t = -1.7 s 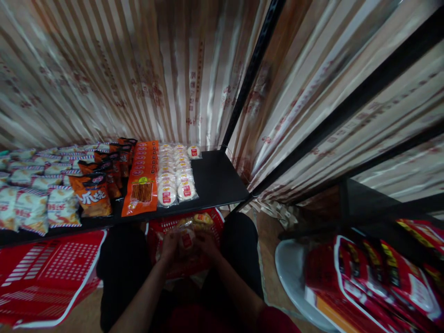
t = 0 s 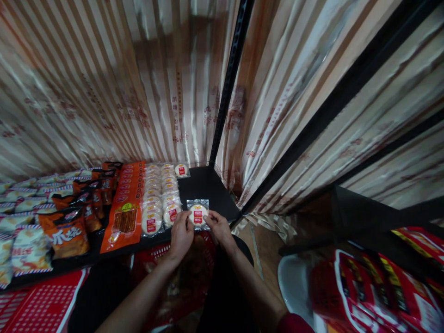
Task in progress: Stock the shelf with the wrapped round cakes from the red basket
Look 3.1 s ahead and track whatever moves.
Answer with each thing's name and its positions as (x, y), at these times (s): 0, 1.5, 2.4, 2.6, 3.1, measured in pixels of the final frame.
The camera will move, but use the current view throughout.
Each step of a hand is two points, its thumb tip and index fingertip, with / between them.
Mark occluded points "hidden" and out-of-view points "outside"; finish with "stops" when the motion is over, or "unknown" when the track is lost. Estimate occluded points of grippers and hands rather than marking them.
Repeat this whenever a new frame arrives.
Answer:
wrapped round white cake with red label: (198, 216) (191, 187) (185, 175) stops
left hand: (189, 221)/(193, 213) (196, 198)/(195, 191) (190, 180)/(189, 179) stops
right hand: (204, 216)/(203, 214) (197, 189)/(195, 186) (191, 178)/(190, 174) stops

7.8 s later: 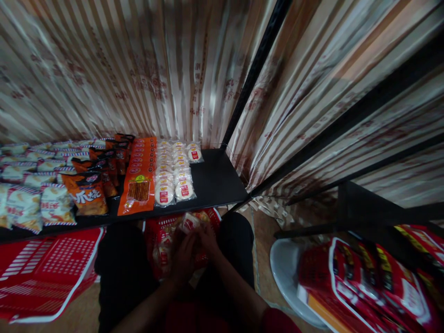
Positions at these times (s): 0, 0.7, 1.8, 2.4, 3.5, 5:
wrapped round white cake with red label: (189, 224) (191, 234) (198, 217) (206, 205) (206, 174) (197, 159)
left hand: (190, 251)/(195, 236) (191, 240)/(190, 227) (189, 221)/(189, 218) (196, 205)/(195, 199) (209, 186)/(206, 179) (204, 168)/(201, 163)
right hand: (198, 226)/(197, 223) (195, 233)/(188, 228) (205, 216)/(203, 204) (212, 206)/(209, 201) (212, 175)/(211, 174) (203, 161)/(203, 159)

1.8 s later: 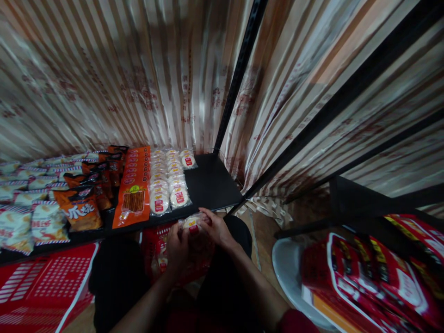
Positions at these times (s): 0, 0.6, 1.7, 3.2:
wrapped round white cake with red label: (194, 223) (201, 210) (200, 179) (191, 166)
left hand: (185, 229)/(185, 225) (191, 211)/(190, 206) (203, 192)/(200, 184) (197, 173)/(195, 169)
right hand: (200, 222)/(198, 210) (206, 211)/(204, 207) (206, 180)/(205, 179) (197, 166)/(197, 164)

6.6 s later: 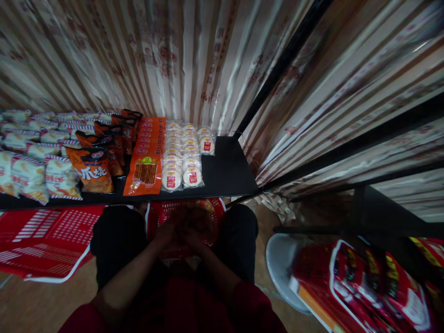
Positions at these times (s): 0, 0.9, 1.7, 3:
right hand: (179, 235)/(177, 238) (191, 226)/(195, 222) (194, 224)/(197, 220) (200, 232)/(198, 213)

